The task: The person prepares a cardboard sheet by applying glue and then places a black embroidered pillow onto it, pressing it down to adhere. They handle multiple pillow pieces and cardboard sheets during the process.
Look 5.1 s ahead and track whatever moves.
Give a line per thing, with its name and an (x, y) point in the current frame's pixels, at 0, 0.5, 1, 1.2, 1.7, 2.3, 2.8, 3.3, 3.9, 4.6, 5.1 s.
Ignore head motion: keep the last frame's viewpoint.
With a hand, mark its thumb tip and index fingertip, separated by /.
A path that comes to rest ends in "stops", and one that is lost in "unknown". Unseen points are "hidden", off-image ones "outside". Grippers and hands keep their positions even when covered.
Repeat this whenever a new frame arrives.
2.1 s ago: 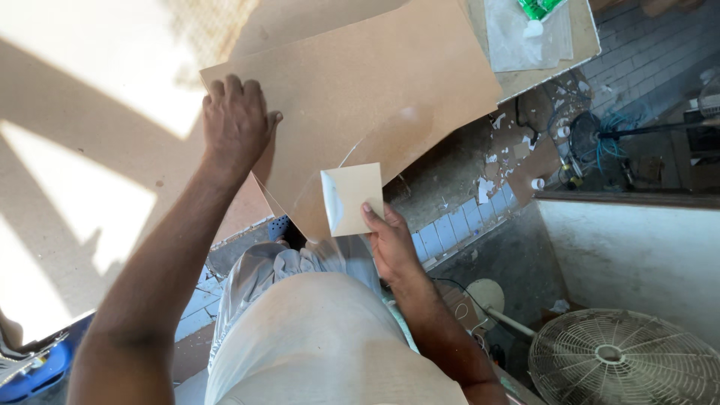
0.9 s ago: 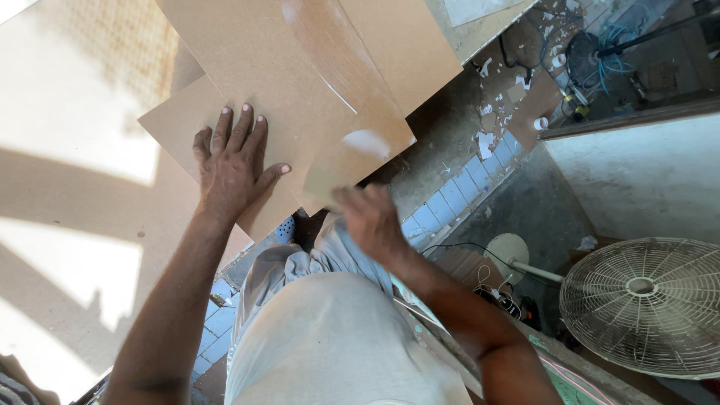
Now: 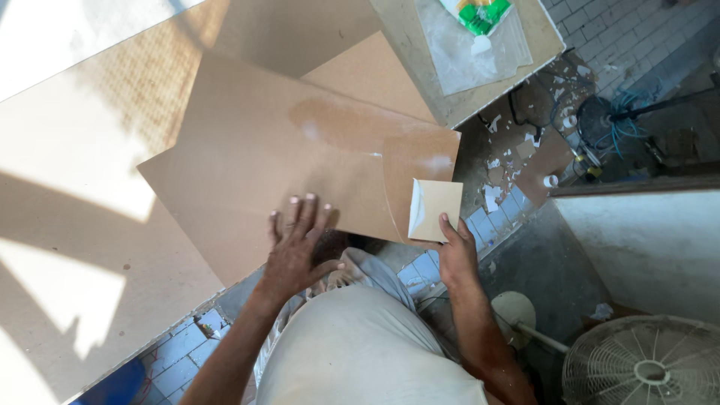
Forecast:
small square glue spreader card: (435, 210) (423, 114) (425, 114) (393, 170) (351, 170) (322, 154) (392, 105) (216, 253) (399, 202) (459, 177) (383, 239)
brown rectangular cardboard sheet: (309, 152) (285, 156) (284, 163) (284, 161) (286, 162) (291, 160) (283, 164) (291, 160) (291, 169) (318, 117) (316, 125)
left hand: (338, 257)/(315, 201) (262, 277)/(219, 245) (260, 272)/(211, 245) (258, 275)/(207, 247) (257, 268)/(193, 249) (181, 217)/(176, 223) (181, 214)/(172, 218) (180, 214)/(172, 219) (183, 216)/(190, 206) (350, 221)/(349, 223) (300, 211)/(286, 181)
right hand: (444, 213)/(439, 205) (438, 117)/(431, 111) (434, 126)/(431, 118) (407, 186)/(397, 174) (357, 200)/(353, 194) (316, 181)/(318, 184) (384, 122)/(384, 117) (237, 278)/(229, 269) (409, 216)/(402, 207) (468, 189)/(458, 184) (401, 242)/(390, 228)

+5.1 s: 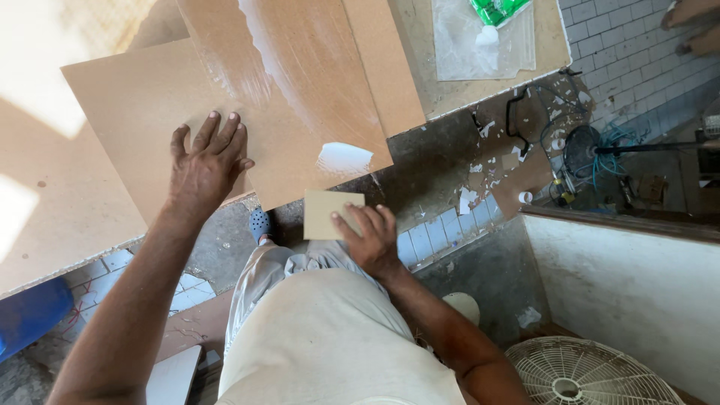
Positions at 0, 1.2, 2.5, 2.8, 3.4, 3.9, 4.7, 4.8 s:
small square glue spreader card: (333, 214) (435, 182) (384, 148) (346, 161) (325, 100) (486, 76) (437, 90) (437, 90)
brown rectangular cardboard sheet: (287, 73) (296, 105) (249, 111) (250, 108) (251, 106) (244, 122) (249, 98) (255, 99)
left hand: (252, 164)/(243, 129) (315, 212)/(290, 154) (201, 221)/(121, 188) (200, 219)/(118, 186) (200, 217)/(116, 185) (198, 222)/(121, 195) (182, 217)/(114, 187) (183, 216)/(107, 191)
right hand: (352, 220)/(343, 204) (449, 192)/(443, 180) (404, 148)/(394, 137) (369, 166)/(356, 153) (330, 138)/(333, 130) (476, 87)/(476, 83) (407, 128)/(415, 106) (404, 128)/(414, 113)

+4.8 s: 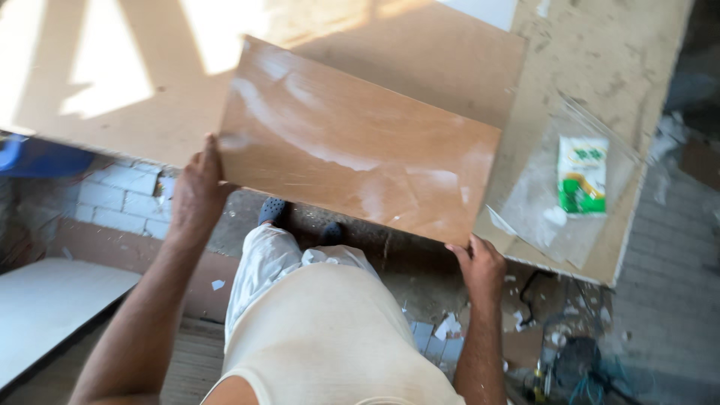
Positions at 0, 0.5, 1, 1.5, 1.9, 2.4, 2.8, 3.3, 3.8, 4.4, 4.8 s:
black embroidered pillow fabric piece: hidden outside outside outside outside (43, 79) (192, 193) (337, 345) (352, 303) (363, 242) (377, 164)
left hand: (238, 187)/(205, 134) (95, 87)/(65, 69) outside outside (17, 77)/(3, 88) (22, 85)/(32, 74) (171, 221)/(160, 213) (278, 325)/(292, 278) (180, 238)/(173, 221) (164, 179)/(150, 171) (229, 62)/(226, 57)
right hand: (450, 245)/(466, 240) (448, 232)/(482, 229) (432, 215)/(456, 222) (313, 140)/(333, 132) (45, 69)/(131, 61) (137, 142)/(135, 126) (274, 265)/(306, 185) (397, 337)/(409, 330) (477, 318)/(484, 314) (507, 285)/(509, 282) (520, 165)/(522, 167)

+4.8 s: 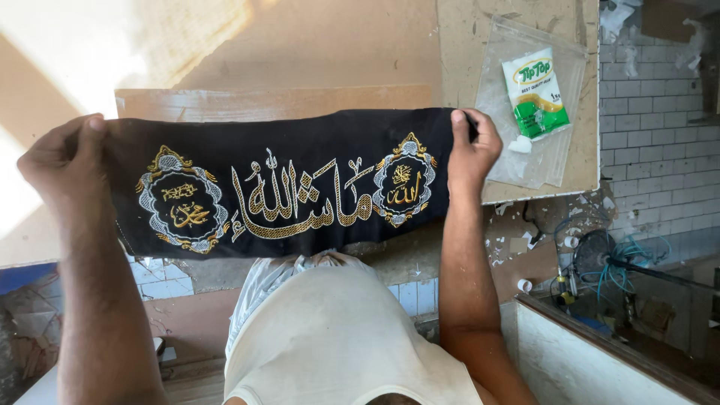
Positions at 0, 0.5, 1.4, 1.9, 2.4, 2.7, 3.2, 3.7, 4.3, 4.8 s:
black embroidered pillow fabric piece: (290, 186) (284, 168) (287, 169) (289, 162) stops
left hand: (99, 128)/(95, 123) (124, 96)/(117, 86) (109, 112)/(106, 117) (117, 142)/(130, 146) (116, 138)/(123, 144) (148, 136)/(117, 117) (204, 152)/(149, 106) (209, 153)/(142, 97) (202, 151)/(135, 98) (196, 180)/(134, 141)
right hand: (458, 115)/(461, 115) (426, 87)/(431, 83) (436, 113)/(439, 111) (437, 137)/(429, 140) (438, 132)/(432, 142) (415, 125)/(432, 105) (373, 149)/(409, 100) (371, 136)/(412, 91) (374, 140)/(412, 95) (379, 172)/(417, 125)

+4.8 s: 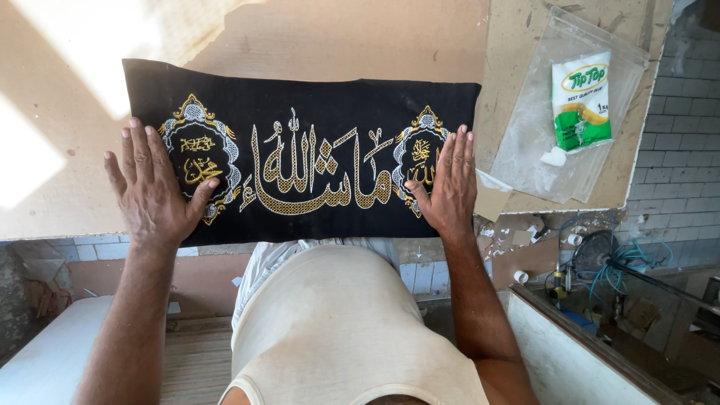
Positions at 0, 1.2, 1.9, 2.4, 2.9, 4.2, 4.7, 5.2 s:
left hand: (213, 180)/(146, 129) (331, 196)/(289, 142) (447, 194)/(417, 136) (459, 193)/(430, 134) (473, 193)/(447, 125) (471, 203)/(440, 154) (387, 191)/(370, 145) (112, 143)/(148, 143)
right hand: (407, 183)/(453, 135) (404, 174)/(440, 132) (476, 166)/(456, 175) (479, 151)/(460, 150) (485, 87)/(457, 94) (431, 231)/(440, 179) (401, 190)/(439, 145) (389, 183)/(435, 145)

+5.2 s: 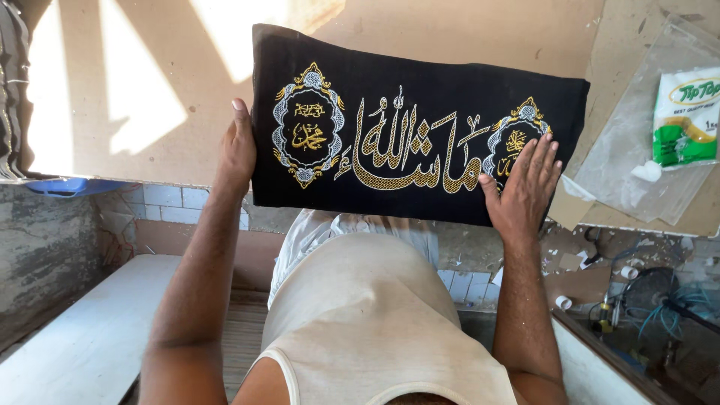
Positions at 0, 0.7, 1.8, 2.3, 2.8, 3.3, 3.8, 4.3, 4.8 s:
black embroidered pillow fabric piece: (411, 135) (409, 138) (403, 141) (405, 136) (409, 135) (411, 135) (399, 144) (399, 135) (404, 137)
left hand: (238, 102)/(256, 109) (254, 109)/(264, 126) (258, 107)/(263, 130) (233, 49)/(262, 86) (261, 14)/(267, 41) (268, 14)/(266, 48) (345, 51)/(329, 29) (502, 140)/(459, 71) (502, 144)/(457, 72)
right hand: (483, 172)/(535, 140) (481, 154)/(534, 133) (485, 107)/(557, 87) (293, 150)/(338, 86) (289, 149)/(335, 85) (321, 134)/(364, 72) (616, 90)/(593, 111) (597, 76)/(585, 97) (590, 78)/(572, 109)

